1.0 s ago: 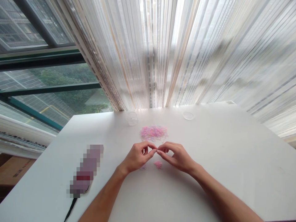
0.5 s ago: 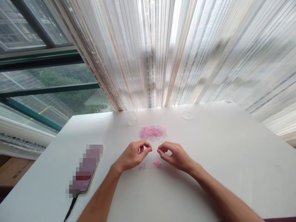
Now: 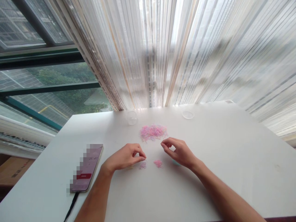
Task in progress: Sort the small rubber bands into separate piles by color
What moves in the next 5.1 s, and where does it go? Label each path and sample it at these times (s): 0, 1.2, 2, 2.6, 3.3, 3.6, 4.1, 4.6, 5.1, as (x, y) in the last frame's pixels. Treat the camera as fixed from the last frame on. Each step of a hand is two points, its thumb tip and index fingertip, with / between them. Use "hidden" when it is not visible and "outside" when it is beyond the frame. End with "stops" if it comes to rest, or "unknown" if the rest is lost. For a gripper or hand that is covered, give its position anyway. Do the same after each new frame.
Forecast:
small pink rubber band: hidden hidden (163, 143) (163, 144) (162, 147) (161, 146) (158, 147) stops
left hand: (145, 158)/(146, 161) (146, 144)/(148, 144) (145, 141)/(146, 142) (147, 143)/(147, 143) (163, 153)/(163, 150) (159, 149)/(161, 150) (158, 151)/(160, 151) (155, 148)/(155, 150) (154, 146)/(155, 149)
right hand: (164, 146)/(162, 148) (165, 145)/(163, 147) (168, 140)/(166, 141) (165, 144)/(163, 146) (161, 142)/(162, 145) (161, 142)/(162, 146) (160, 148)/(157, 148) (160, 147)/(161, 149) (161, 144)/(160, 148)

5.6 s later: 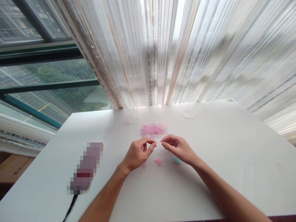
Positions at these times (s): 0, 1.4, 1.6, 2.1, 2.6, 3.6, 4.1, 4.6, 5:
small pink rubber band: (159, 143) (159, 145) (159, 145) (159, 145) (157, 145) (159, 161) hidden hidden hidden
left hand: (155, 145)/(155, 145) (156, 147)/(157, 147) (157, 147)/(157, 147) (156, 147)/(156, 146) (156, 146)/(157, 146) (159, 161)/(161, 162) (155, 153)/(160, 154) (145, 140)/(147, 138) (147, 136)/(148, 136)
right hand: (162, 144)/(161, 145) (160, 145)/(160, 147) (159, 148)/(159, 147) (161, 145)/(161, 148) (159, 147)/(159, 147) (167, 136)/(167, 139) stops

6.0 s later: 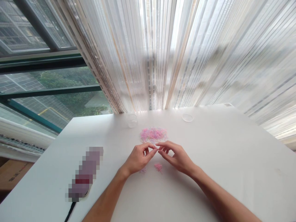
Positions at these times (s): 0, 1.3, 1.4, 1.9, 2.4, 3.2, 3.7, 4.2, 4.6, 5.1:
small pale purple rubber band: (157, 149) (161, 150) (162, 150) (163, 150) (159, 151) (158, 148) (158, 149) (158, 150) (159, 149) (161, 149)
left hand: (157, 150)/(157, 152) (147, 143)/(148, 143) (145, 142)/(146, 142) (150, 147)/(152, 143) (159, 152)/(159, 150) (156, 148)/(157, 147) (156, 148)/(157, 148) (157, 147)/(157, 148) (157, 147)/(158, 147) (159, 154)/(160, 147)
right hand: (161, 151)/(155, 146) (164, 151)/(164, 153) (165, 151)/(164, 153) (165, 151)/(165, 152) (161, 153)/(163, 155) (160, 153)/(159, 151) (160, 154)/(160, 152) stops

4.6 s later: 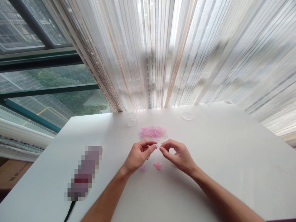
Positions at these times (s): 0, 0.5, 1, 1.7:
left hand: (157, 146)/(158, 146) (158, 152)/(159, 145) (157, 151)/(158, 149) (157, 151)/(157, 150)

